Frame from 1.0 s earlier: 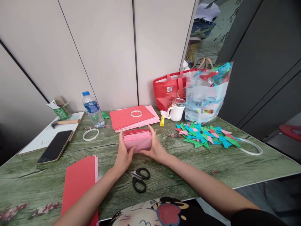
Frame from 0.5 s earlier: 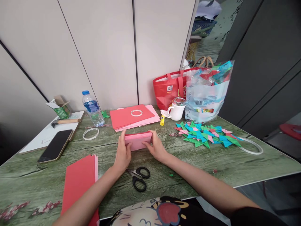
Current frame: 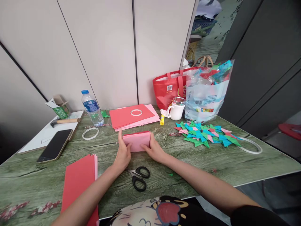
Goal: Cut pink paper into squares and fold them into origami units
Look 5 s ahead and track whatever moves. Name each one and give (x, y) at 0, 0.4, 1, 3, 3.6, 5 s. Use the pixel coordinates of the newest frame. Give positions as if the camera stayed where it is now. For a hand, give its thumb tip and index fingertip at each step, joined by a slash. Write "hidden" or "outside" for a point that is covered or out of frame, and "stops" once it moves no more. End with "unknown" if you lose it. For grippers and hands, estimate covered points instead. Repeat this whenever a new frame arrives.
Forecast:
stack of pink and red paper squares: (137, 142) (137, 139) (136, 140) (112, 136) stops
stack of long red and pink paper rectangles: (80, 185) (80, 185) (80, 185) (98, 160) (148, 136) (137, 152)
left hand: (132, 144)/(122, 129) (130, 143)/(122, 128) (131, 143)/(126, 133) (104, 116)/(106, 117) (138, 137)/(135, 129) (130, 134)/(132, 129)
right hand: (142, 146)/(145, 133) (146, 143)/(147, 129) (146, 145)/(145, 133) (118, 157)/(108, 153) (162, 132)/(161, 128) (141, 143)/(146, 145)

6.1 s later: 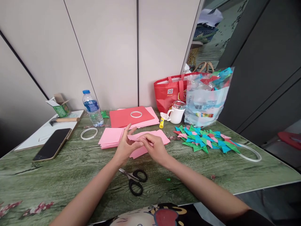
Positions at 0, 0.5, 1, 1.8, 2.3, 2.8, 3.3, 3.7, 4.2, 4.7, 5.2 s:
pink paper sheet: (144, 139) (147, 149) (149, 151) (146, 148) (147, 149) (147, 149) stops
left hand: (143, 142)/(131, 124) (137, 142)/(128, 124) (140, 145)/(135, 133) (137, 142)/(132, 132) (137, 142)/(132, 134) (139, 144)/(135, 134) (140, 145)/(139, 140) (140, 145)/(138, 141) (135, 140)/(134, 135) stops
right hand: (141, 138)/(139, 142) (140, 144)/(143, 142) (142, 146)/(142, 139) stops

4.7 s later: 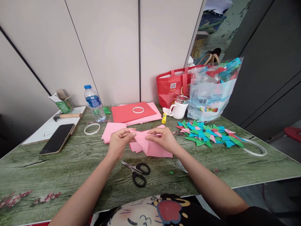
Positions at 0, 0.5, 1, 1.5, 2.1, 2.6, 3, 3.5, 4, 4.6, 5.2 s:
left hand: (137, 133)/(136, 130) (137, 133)/(136, 130) (137, 133)/(136, 131) (135, 132)/(136, 129) (135, 133)/(135, 131) (135, 132)/(135, 130) (134, 132)/(135, 132) (142, 138)/(143, 137) (142, 138)/(143, 137) (143, 138)/(143, 138) (137, 133)/(138, 133)

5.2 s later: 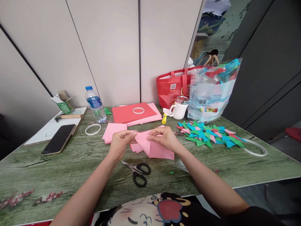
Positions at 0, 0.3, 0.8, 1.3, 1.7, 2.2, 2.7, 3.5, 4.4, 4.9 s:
left hand: (138, 133)/(138, 133) (138, 134)/(138, 135) (136, 134)/(137, 132) (143, 137)/(144, 139) (143, 138)/(144, 142) (148, 143)/(147, 150) (150, 145)/(154, 146) (145, 140)/(140, 149) (141, 137)/(139, 145) (137, 133)/(138, 139)
right hand: (147, 139)/(147, 137) (147, 139)/(148, 138) (149, 139)/(149, 138) (148, 139)/(150, 138) (148, 138)/(149, 137) (149, 136)/(149, 134) (152, 132)/(152, 130) (149, 135)/(150, 132) (148, 137)/(148, 134) (147, 139)/(147, 136)

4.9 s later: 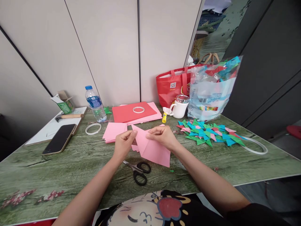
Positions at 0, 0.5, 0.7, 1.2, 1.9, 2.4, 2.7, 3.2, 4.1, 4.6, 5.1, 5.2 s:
pink paper sheet: (152, 147) (152, 148) (152, 148) (152, 145) (146, 137) (144, 141) (144, 140) (142, 136) (153, 134) (136, 127) (133, 125) (134, 125)
left hand: (137, 132)/(138, 138) (134, 131)/(133, 142) (132, 129)/(133, 141) (145, 137)/(138, 148) (137, 138)/(142, 132) (138, 141)/(144, 136) (136, 139)/(141, 135) (137, 132)/(132, 142) (141, 135)/(146, 135) (128, 125)/(129, 127) (124, 124)/(124, 125) (126, 125)/(126, 125)
right hand: (147, 138)/(147, 135) (146, 139)/(147, 138) (146, 140)/(147, 138) (149, 134)/(149, 132) (152, 134)/(154, 132) (148, 137)/(146, 139) (154, 131)/(152, 132) (158, 123)/(155, 121) (159, 121)/(158, 121) (155, 124)/(151, 120) (147, 140)/(144, 134) (147, 141)/(145, 134)

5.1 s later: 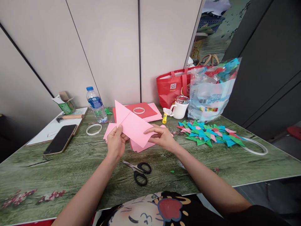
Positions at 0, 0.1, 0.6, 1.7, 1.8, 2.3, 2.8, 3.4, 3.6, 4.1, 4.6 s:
left hand: (124, 125)/(125, 125) (127, 126)/(127, 125) (142, 136)/(142, 138) (142, 136)/(141, 133) (141, 135)/(139, 132) (142, 136)/(140, 135) (142, 137)/(141, 137) stops
right hand: (148, 140)/(145, 134) (147, 142)/(145, 134) (151, 131)/(153, 123) (146, 134)/(147, 136) (144, 136)/(146, 138) stops

